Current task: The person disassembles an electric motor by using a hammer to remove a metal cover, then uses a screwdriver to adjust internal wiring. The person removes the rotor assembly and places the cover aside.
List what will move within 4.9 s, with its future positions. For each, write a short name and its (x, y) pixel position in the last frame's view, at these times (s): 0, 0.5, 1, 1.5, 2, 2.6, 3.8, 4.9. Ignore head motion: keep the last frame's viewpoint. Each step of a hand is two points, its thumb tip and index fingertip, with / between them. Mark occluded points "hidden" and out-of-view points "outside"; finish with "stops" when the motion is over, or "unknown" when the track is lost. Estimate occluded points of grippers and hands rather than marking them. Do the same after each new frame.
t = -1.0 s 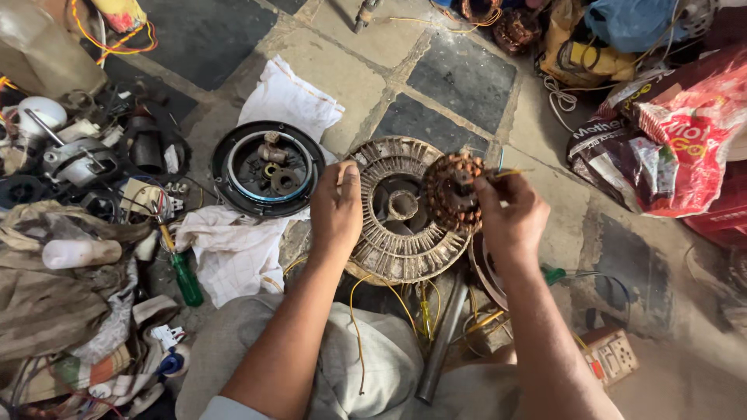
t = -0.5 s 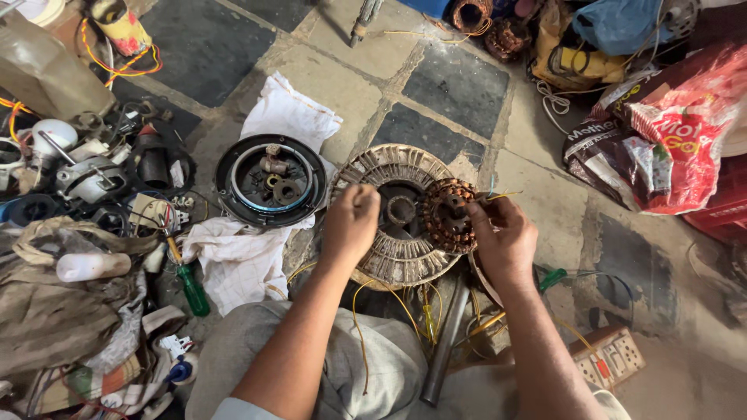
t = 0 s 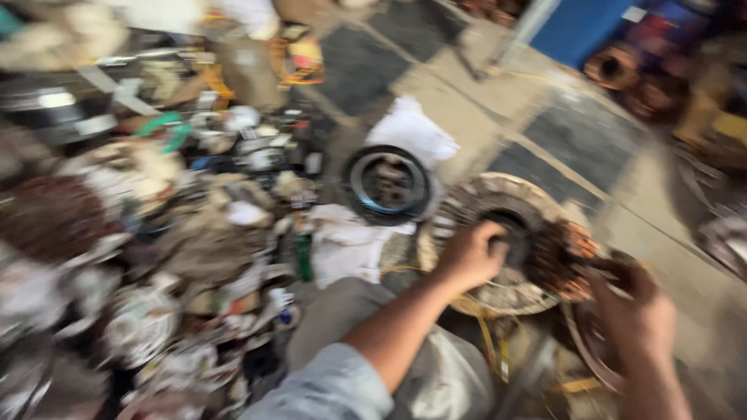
yellow test lead wire: (431, 329) (431, 329) (431, 329) (431, 329) (431, 329) (431, 329) (461, 345) outside
left hand: (509, 241)/(506, 228) (365, 219)/(366, 203) (283, 322)/(272, 284) (248, 296)/(243, 268) (465, 264)/(475, 240) (571, 254)/(616, 224) (476, 344)/(466, 323) (423, 238)/(421, 235)

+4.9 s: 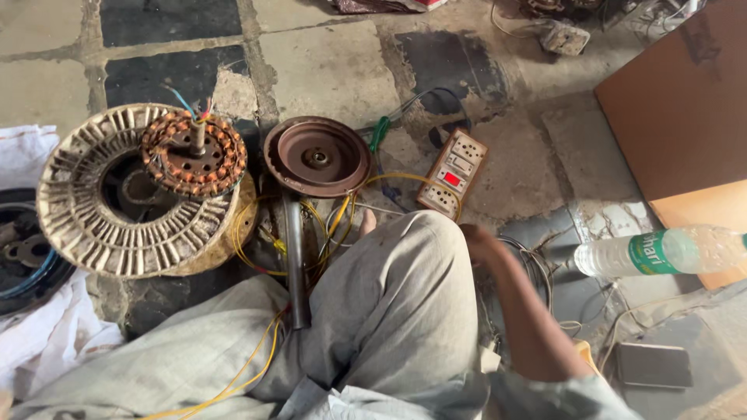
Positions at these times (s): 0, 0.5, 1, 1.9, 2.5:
yellow test lead wire: (251, 373) (349, 206) (348, 210) (272, 260) (293, 303)
right hand: (441, 229)/(442, 222) (463, 178)/(465, 174) (453, 188)/(462, 186) (297, 164)/(278, 171) (320, 171)/(312, 193)

